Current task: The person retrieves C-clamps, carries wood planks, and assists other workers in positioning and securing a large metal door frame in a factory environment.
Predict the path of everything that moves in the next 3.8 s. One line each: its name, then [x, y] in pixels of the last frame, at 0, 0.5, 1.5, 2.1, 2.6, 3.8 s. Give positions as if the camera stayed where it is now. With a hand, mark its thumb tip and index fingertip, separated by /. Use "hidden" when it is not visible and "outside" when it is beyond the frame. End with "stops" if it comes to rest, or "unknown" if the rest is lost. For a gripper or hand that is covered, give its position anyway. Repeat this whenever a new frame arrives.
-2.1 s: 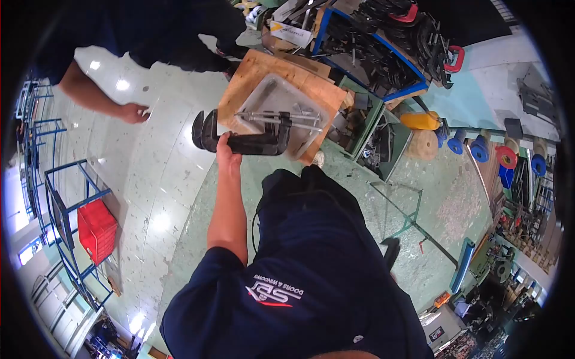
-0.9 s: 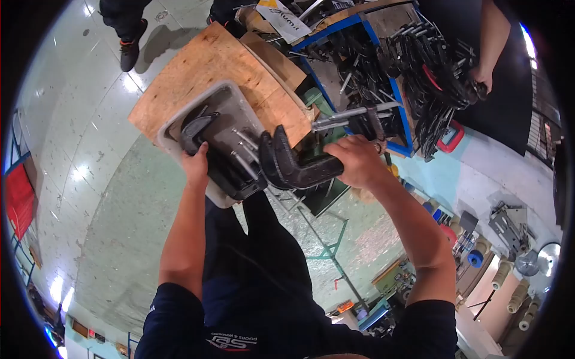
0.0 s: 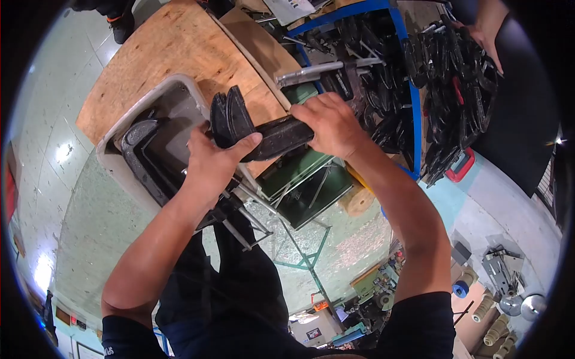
bunch of black C-clamps: [283, 124] [308, 128] [307, 79] [314, 103] [331, 82] [373, 64]
left hand: [255, 137]/[221, 125] [281, 106]/[269, 110] [307, 86]/[271, 45] [290, 90]/[274, 72] [316, 64]/[303, 57] [392, 37]/[377, 30]
right hand: [311, 132]/[299, 114] [332, 139]/[321, 118] [330, 90]/[323, 73] [337, 109]/[329, 101] [354, 84]/[344, 73] [389, 69]/[393, 63]

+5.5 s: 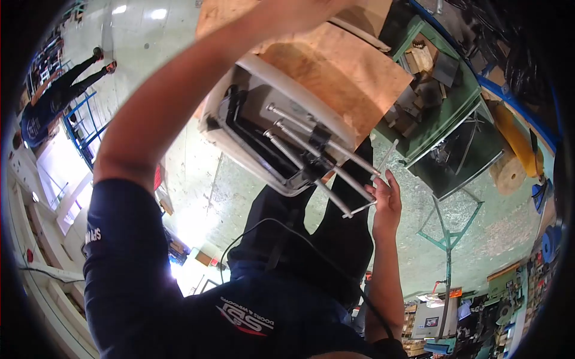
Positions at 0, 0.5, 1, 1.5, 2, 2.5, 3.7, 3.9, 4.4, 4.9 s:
bunch of black C-clamps with long silver screws: [279, 148] [294, 142] [294, 140] [294, 134] [294, 135] [295, 136] [292, 136] [294, 141] [388, 156] [414, 222]

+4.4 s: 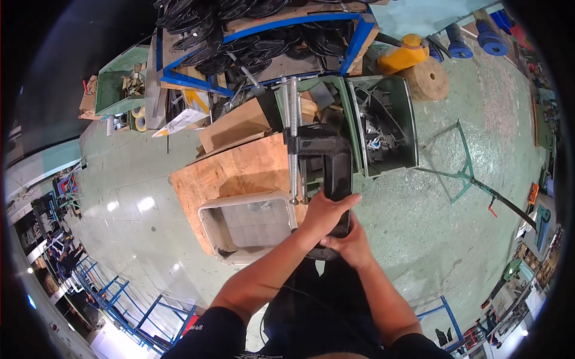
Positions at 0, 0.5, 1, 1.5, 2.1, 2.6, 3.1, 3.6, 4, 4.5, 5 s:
bunch of black C-clamps with long silver screws: [325, 184] [375, 188] [397, 220] [389, 238] [388, 221] [390, 201] [368, 162] [331, 86] [327, 61] [302, 48] [284, 36]
left hand: [357, 198]/[346, 195] [409, 211]/[401, 191] [424, 254]/[412, 211] [342, 286]/[360, 270] [292, 142]/[336, 140] [302, 110]/[339, 111] [277, 76]/[311, 75] [267, 24]/[281, 27] [268, 18]/[273, 17] [268, 49]/[277, 50] [270, 28]/[283, 26]
right hand: [321, 242]/[332, 214] [392, 252]/[390, 230] [413, 277]/[409, 257] [407, 296]/[404, 275] [407, 276]/[406, 257] [406, 258]/[405, 239] [389, 214]/[386, 199] [346, 114]/[339, 103] [339, 83]/[334, 75] [305, 36]/[301, 35] [291, 35]/[291, 29]

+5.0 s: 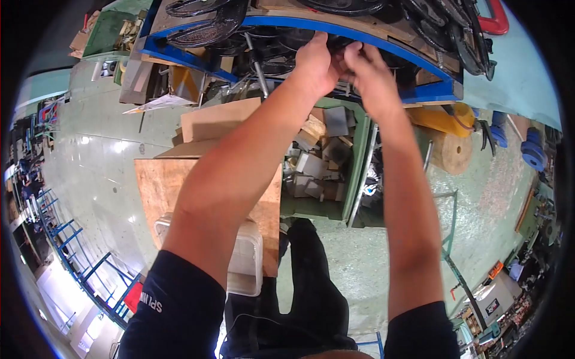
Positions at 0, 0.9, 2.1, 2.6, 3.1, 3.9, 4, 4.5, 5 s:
left hand: [322, 29]/[340, 34] [326, 40]/[326, 51] [261, 113]/[260, 121] [204, 331]/[183, 319] unknown
right hand: [350, 56]/[351, 45] [363, 159]/[352, 158] [337, 212]/[337, 225] [363, 268]/[365, 271] unknown

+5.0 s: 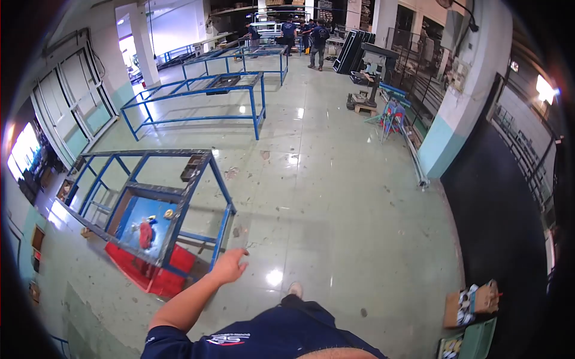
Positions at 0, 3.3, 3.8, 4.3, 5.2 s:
left hand: [244, 267]/[243, 257] [293, 52]/[291, 52] [290, 61]/[289, 63] [295, 47]/[293, 48] [293, 51]/[292, 52]
right hand: [370, 339]/[371, 339] [318, 79]/[319, 80] [318, 53]/[319, 54] [319, 68]/[319, 68] [314, 51]/[315, 51]

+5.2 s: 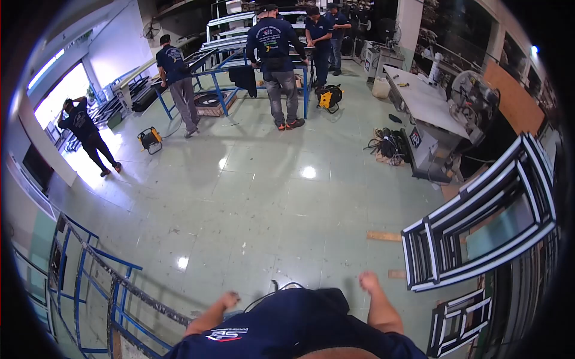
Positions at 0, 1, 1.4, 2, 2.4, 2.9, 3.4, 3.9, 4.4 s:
left hand: [242, 303]/[241, 300] [227, 138]/[230, 132] [212, 109]/[214, 107] [176, 138]/[179, 139] [156, 146]/[157, 145] [134, 135]/[135, 134] [123, 160]/[125, 159] [97, 176]/[99, 176] [92, 157]/[93, 156]
right hand: [360, 276]/[361, 277] [280, 112]/[282, 113] [288, 158]/[288, 160] [221, 83]/[223, 84] [205, 110]/[208, 111] [188, 115]/[189, 116] [145, 125]/[146, 125] [130, 135]/[131, 136] [127, 138]/[129, 138]

